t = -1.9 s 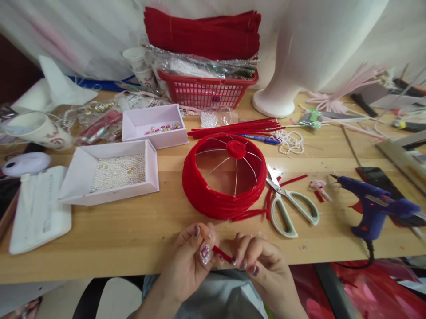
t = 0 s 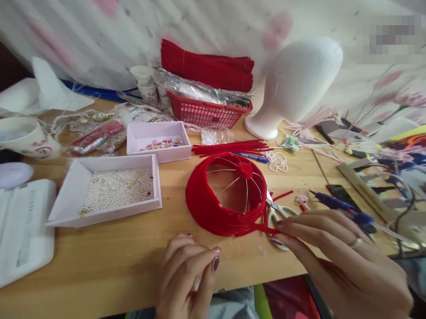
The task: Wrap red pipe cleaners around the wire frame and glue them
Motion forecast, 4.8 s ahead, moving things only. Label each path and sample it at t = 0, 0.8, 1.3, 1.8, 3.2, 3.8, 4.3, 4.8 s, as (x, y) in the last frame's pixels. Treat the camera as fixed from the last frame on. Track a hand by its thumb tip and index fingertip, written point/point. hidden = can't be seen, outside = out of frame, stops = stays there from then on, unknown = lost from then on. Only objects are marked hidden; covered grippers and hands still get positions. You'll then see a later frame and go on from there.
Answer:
short red pipe cleaner: (265, 229) (245, 219) (243, 218) (243, 217) (247, 215) stops
left hand: (205, 258)/(218, 256) (204, 258)/(217, 254) (205, 258)/(217, 257) (204, 257)/(217, 258) (216, 240)/(224, 218) (231, 240)/(236, 214) (228, 236)/(234, 212) (231, 243)/(232, 213)
right hand: (283, 232)/(277, 234) (262, 220)/(258, 221) (261, 219)/(253, 218) (262, 217)/(254, 217) (267, 215)/(268, 202) (265, 215)/(270, 211) (263, 222)/(270, 213) (262, 227)/(268, 212)

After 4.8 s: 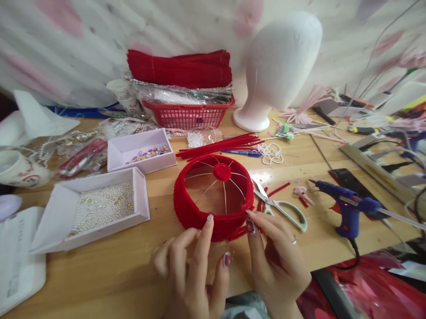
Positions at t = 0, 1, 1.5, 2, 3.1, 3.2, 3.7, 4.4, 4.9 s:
left hand: (215, 251)/(210, 220) (211, 246)/(209, 221) (227, 234)/(233, 228) (234, 217)/(238, 215) (232, 216)/(236, 213) (232, 220)/(238, 216) (188, 237)/(192, 226) (208, 249)/(202, 220) (210, 246)/(203, 215)
right hand: (250, 229)/(250, 214) (256, 233)/(259, 215) (293, 228)/(292, 230) (289, 218)/(288, 215) (285, 224)/(287, 220) (285, 224)/(287, 219) (284, 247)/(287, 243) (238, 243)/(235, 216) (245, 242)/(240, 215)

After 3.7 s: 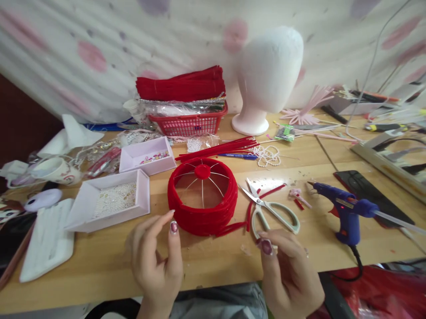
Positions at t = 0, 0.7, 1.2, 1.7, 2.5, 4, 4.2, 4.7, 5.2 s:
left hand: (172, 225)/(172, 215) (191, 238)/(183, 211) (192, 235)/(185, 207) (188, 230)/(184, 204) (189, 232)/(186, 205) (213, 318)/outside (256, 315)/(276, 294) (226, 263)/(235, 278) (201, 218)/(203, 219)
right hand: (259, 241)/(256, 235) (217, 235)/(211, 209) (224, 234)/(217, 209) (222, 231)/(213, 207) (222, 230)/(212, 206) outside (284, 308)/(264, 318) (303, 229)/(289, 225) (265, 222)/(270, 213)

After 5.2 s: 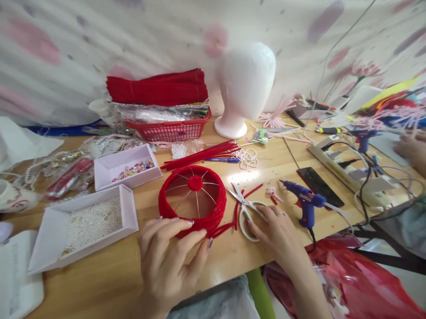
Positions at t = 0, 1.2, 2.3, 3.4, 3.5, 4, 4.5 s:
scissors with pale green handles: (248, 207) (256, 250) (251, 249) (257, 244) (260, 239) (261, 214) (262, 211)
left hand: (200, 234)/(202, 236) (208, 215)/(208, 216) (206, 214)/(207, 216) (206, 212)/(207, 215) (205, 212)/(207, 215) (204, 212)/(206, 218) (202, 214)/(204, 222)
right hand: (249, 219)/(252, 211) (278, 284)/(257, 266) (258, 271)/(255, 264) (247, 255)/(261, 260) (248, 250)/(265, 254) (257, 221)/(264, 222) (264, 218)/(265, 215)

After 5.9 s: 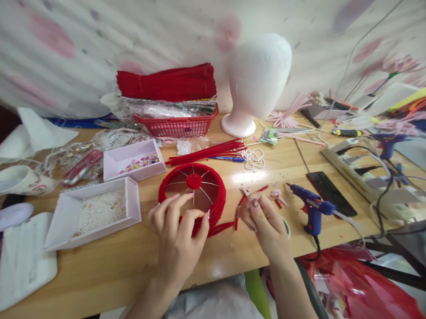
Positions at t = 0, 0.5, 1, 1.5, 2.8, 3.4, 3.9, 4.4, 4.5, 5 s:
left hand: (201, 211)/(201, 219) (200, 210)/(202, 217) (201, 210)/(202, 218) (200, 211)/(202, 217) (201, 210)/(201, 219) (205, 211)/(206, 214) (202, 213)/(206, 213) (176, 233)/(189, 227) (170, 230)/(179, 233) (163, 221)/(159, 215)
right hand: (252, 198)/(248, 212) (318, 186)/(310, 195) (273, 191)/(276, 181) (249, 200)/(240, 193) (230, 207)/(213, 197) (221, 214)/(214, 197) (222, 209)/(214, 197) (239, 204)/(231, 192) (243, 206)/(234, 201) (230, 210)/(229, 226)

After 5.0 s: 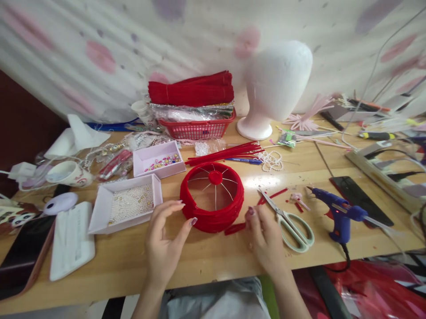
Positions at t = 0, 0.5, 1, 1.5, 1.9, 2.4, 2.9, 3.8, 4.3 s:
left hand: (188, 215)/(184, 208) (195, 213)/(189, 188) (192, 210)/(193, 195) (192, 213)/(193, 195) (194, 211)/(194, 195) (192, 207)/(194, 196) (192, 208)/(194, 197) (190, 204)/(194, 195) (162, 204)/(170, 206)
right hand: (251, 209)/(249, 225) (274, 197)/(285, 182) (215, 212)/(229, 180) (207, 213)/(224, 180) (210, 211)/(224, 180) (211, 210)/(224, 180) (208, 205)/(229, 177) stops

